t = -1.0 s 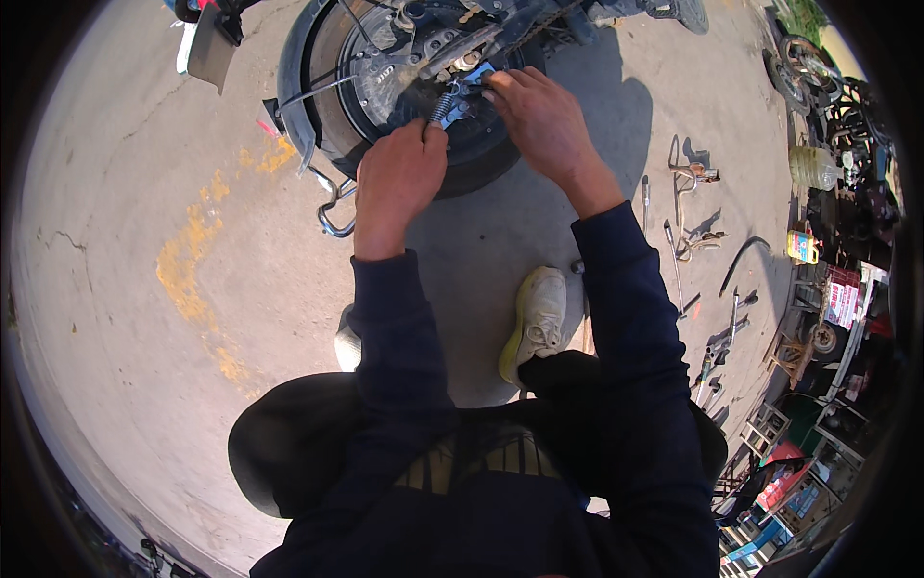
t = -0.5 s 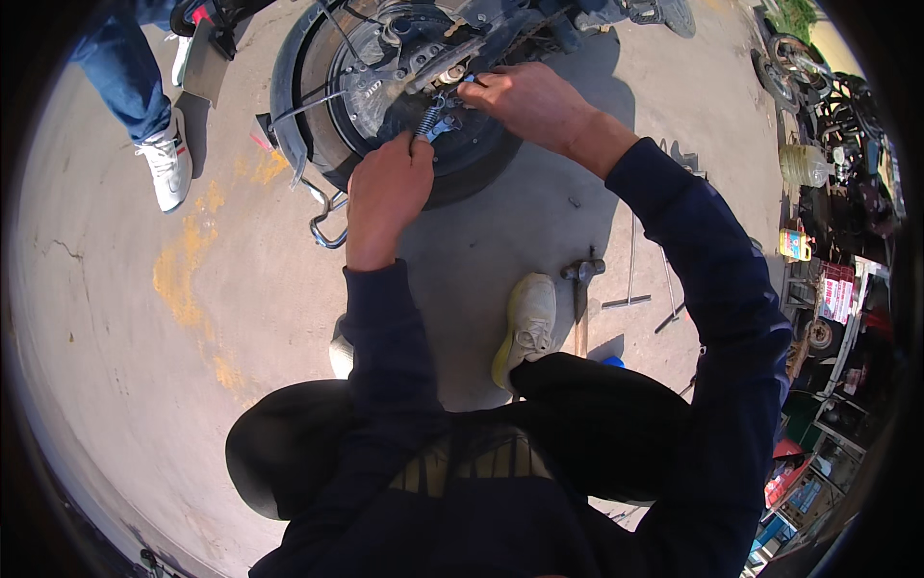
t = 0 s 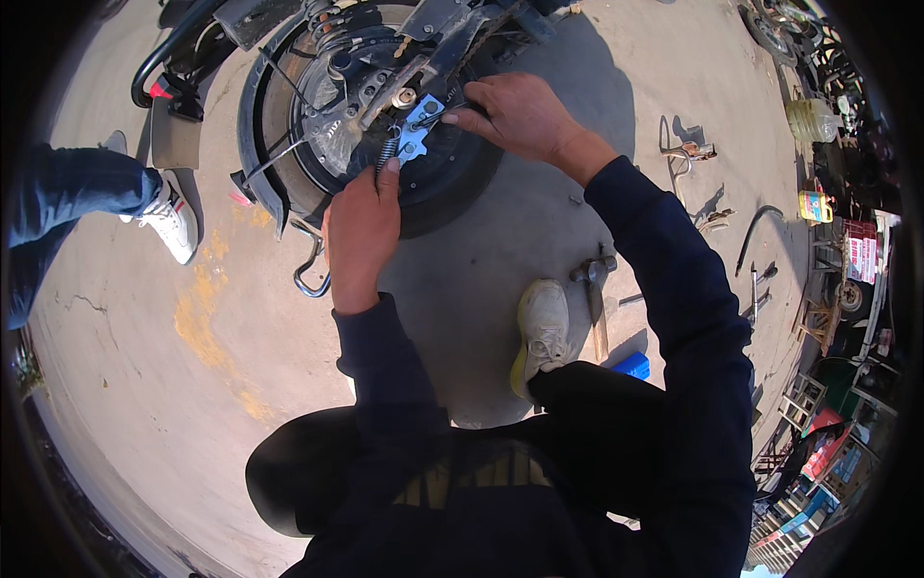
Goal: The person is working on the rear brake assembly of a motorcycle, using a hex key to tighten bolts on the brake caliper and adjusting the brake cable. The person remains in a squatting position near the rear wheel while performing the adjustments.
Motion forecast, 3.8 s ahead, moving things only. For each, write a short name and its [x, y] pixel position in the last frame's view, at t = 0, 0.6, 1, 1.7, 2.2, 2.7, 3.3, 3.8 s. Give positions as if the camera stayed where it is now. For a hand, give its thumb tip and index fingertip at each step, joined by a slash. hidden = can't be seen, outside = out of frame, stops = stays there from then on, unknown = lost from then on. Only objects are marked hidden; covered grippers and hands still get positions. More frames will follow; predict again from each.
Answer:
metal kickstand with spring and silver bracket: [396, 150] [398, 143] [404, 138] [379, 159] [379, 159] [379, 159] hidden hidden
left hand: [389, 158]/[383, 183] [393, 148]/[384, 168] [401, 140]/[394, 159] [367, 82]/[335, 101] [402, 46]/[373, 72] [394, 33]/[374, 49] [379, 3]/[353, 24] outside/[338, 7]
right hand: [446, 119]/[481, 107] [443, 127]/[480, 150] [448, 127]/[472, 162] [562, 147]/[587, 165] [448, 75]/[436, 90] [441, 73]/[440, 64] [424, 101]/[410, 96] [439, 114]/[414, 108]

